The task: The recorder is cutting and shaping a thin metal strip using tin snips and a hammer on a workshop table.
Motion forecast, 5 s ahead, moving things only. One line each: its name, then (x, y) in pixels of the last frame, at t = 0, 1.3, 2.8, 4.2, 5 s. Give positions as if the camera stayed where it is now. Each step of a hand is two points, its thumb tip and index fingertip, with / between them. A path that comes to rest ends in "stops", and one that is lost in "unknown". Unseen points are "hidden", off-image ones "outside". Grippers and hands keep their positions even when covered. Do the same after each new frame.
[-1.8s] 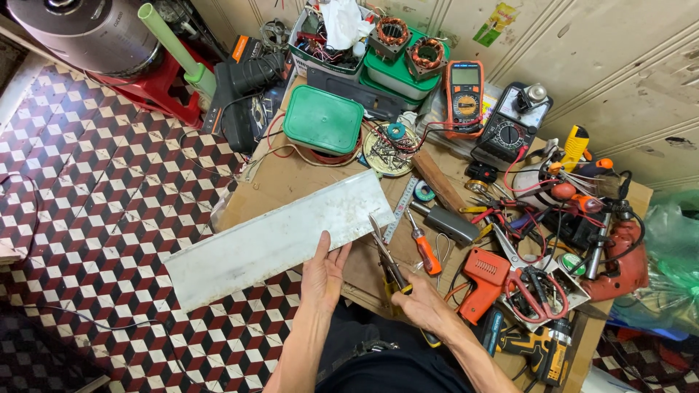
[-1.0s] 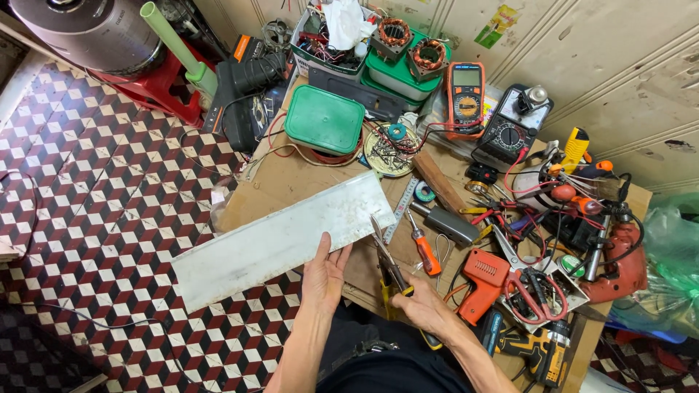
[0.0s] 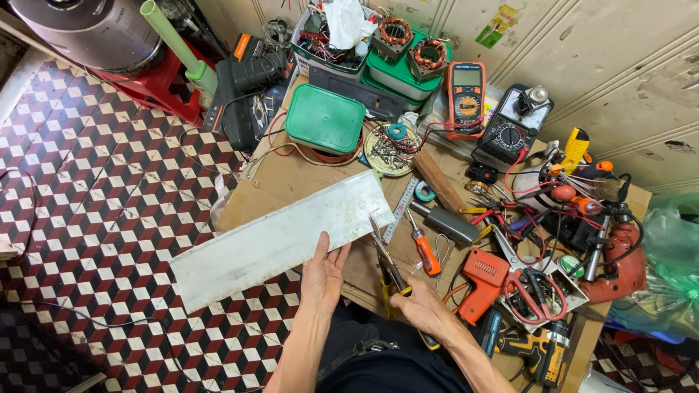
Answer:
long grey-white metal strip: (285, 241) (279, 240) (285, 229) (276, 266) (288, 273)
tin snips with yellow and black handles: (396, 277) (389, 271) (386, 262) (386, 269) (396, 281)
left hand: (324, 237)/(321, 226) (321, 238)/(324, 228) (316, 228)/(323, 223) (329, 226)/(306, 224) (333, 241)/(317, 229)
right hand: (394, 301)/(388, 273) (384, 290)/(393, 257) (380, 267)/(386, 249) (383, 276)/(388, 263) (397, 297)/(391, 284)

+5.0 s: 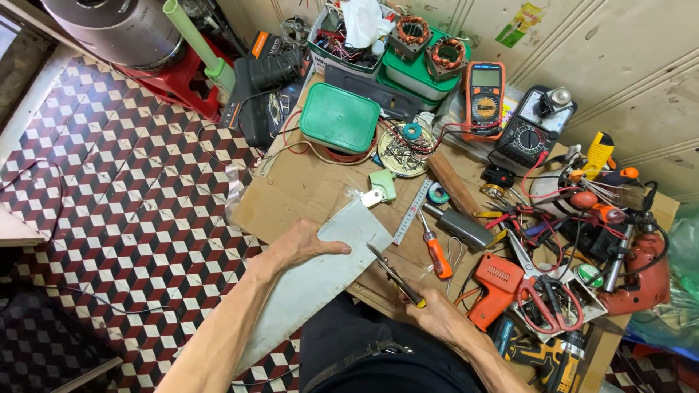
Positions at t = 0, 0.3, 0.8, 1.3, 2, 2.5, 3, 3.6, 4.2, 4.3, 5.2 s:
long grey-white metal strip: (300, 282) (299, 287) (291, 278) (294, 272) (292, 268) (288, 269) (286, 270) (287, 262) (287, 271) (285, 273) (292, 284)
tin snips with yellow and black handles: (410, 293) (407, 291) (395, 288) (396, 286) (394, 284) (397, 281) (395, 283) (391, 280) (395, 279) (396, 283) (406, 293)
left hand: (347, 251)/(330, 237) (342, 257)/(316, 251) (334, 244)/(302, 248) (334, 212)/(326, 220) (327, 209)/(312, 232) (331, 208)/(322, 216) (327, 213)/(320, 219) (321, 209)/(314, 221) (320, 212)/(314, 225) (318, 215)/(314, 227) (327, 228)/(319, 236)
right hand: (410, 310)/(404, 294) (401, 305)/(400, 278) (390, 300)/(392, 273) (389, 294)/(393, 278) (386, 287)/(389, 277) (388, 288)/(394, 276) (383, 290)/(389, 261) (381, 282)/(384, 270) (387, 280)/(392, 267) (388, 284)/(397, 277) (404, 308)/(401, 279)

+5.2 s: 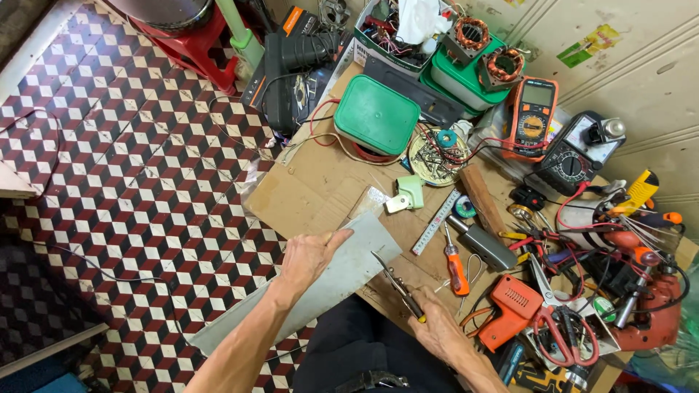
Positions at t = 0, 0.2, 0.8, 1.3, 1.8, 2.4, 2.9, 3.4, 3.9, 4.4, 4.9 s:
long grey-white metal strip: (306, 288) (307, 288) (303, 275) (362, 266) (361, 277) (377, 266) (378, 268) (348, 279) (315, 288) (313, 282) (314, 277)
tin snips with yellow and black handles: (413, 306) (414, 307) (421, 279) (430, 308) (430, 308) (430, 308) (430, 308) (430, 308) (435, 290) (428, 300) (426, 304)
left hand: (349, 235)/(337, 241) (348, 232)/(330, 252) (329, 213)/(305, 241) (392, 291)/(371, 240) (393, 293)/(395, 255) (388, 292)/(399, 259) (402, 260)/(395, 219) (392, 246)/(373, 237) (353, 239)/(332, 230) (356, 239)/(339, 229) (355, 240)/(339, 226)
right hand: (412, 323)/(411, 291) (413, 323)/(411, 289) (427, 287)/(432, 264) (408, 261)/(402, 264) (405, 271)/(404, 274) (408, 283)/(409, 279) (440, 272)/(426, 263) (438, 302)/(463, 272) (445, 307)/(451, 294) (437, 317)/(446, 306) (433, 321)/(445, 309)

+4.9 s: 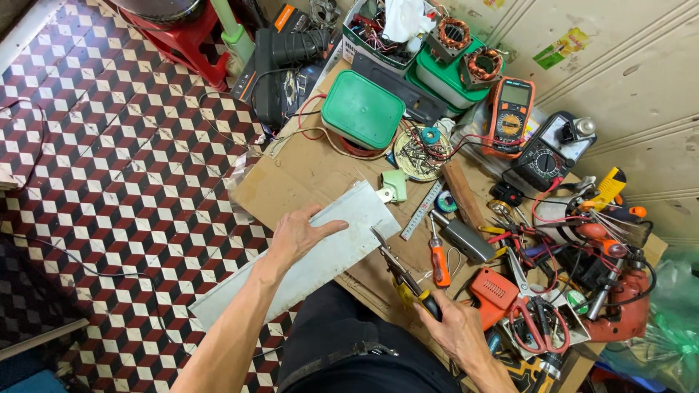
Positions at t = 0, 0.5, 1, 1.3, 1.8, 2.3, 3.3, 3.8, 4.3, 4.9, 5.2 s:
long grey-white metal strip: (304, 262) (302, 270) (292, 273) (293, 271) (291, 263) (291, 245) (287, 261) (291, 250) (293, 249) (295, 264) (295, 269)
tin snips with yellow and black handles: (412, 287) (412, 287) (408, 282) (399, 279) (389, 279) (388, 270) (381, 272) (381, 268) (381, 267) (388, 281) (391, 285)
left hand: (345, 226)/(329, 213) (349, 234)/(330, 217) (350, 229)/(332, 218) (339, 235)/(321, 220) (329, 232)/(311, 221) (338, 209)/(332, 201) (329, 225)/(331, 212) (330, 220)/(332, 212) (330, 218)/(331, 211) (335, 234)/(335, 224) (336, 238)/(337, 228)
right hand: (419, 308)/(430, 297) (413, 305)/(424, 287) (409, 304)/(425, 295) (399, 302)/(416, 268) (389, 294)/(388, 268) (388, 284)/(387, 262) (375, 281)/(378, 262) (372, 275)/(376, 265) (373, 272)/(377, 264) (388, 294)/(386, 271) (389, 297)/(385, 273)

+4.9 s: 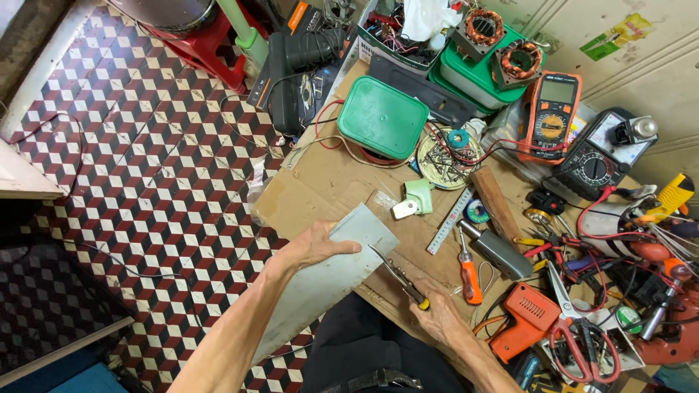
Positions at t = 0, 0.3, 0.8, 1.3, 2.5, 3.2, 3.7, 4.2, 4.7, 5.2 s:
long grey-white metal strip: (317, 279) (317, 285) (319, 283) (318, 287) (332, 294) (343, 298) (388, 279) (412, 279) (403, 293) (398, 257)
tin snips with yellow and black handles: (414, 293) (417, 297) (422, 299) (420, 303) (412, 320) (444, 316) stops
left hand: (356, 249)/(356, 237) (357, 253)/(359, 241) (368, 249)/(368, 242) (363, 258)/(363, 245) (347, 294)/(351, 283) (364, 235)/(362, 230) (416, 292)/(414, 247) (420, 310)/(428, 263) (409, 320)/(426, 269) (416, 269)/(393, 214)
right hand: (414, 306)/(411, 281) (414, 310)/(411, 283) (421, 318)/(411, 282) (422, 328)/(410, 285) (415, 348)/(411, 295) (407, 271)/(393, 253) (449, 262)/(441, 274) (445, 298)/(446, 277) (440, 309)/(439, 288) (471, 257)/(454, 250)

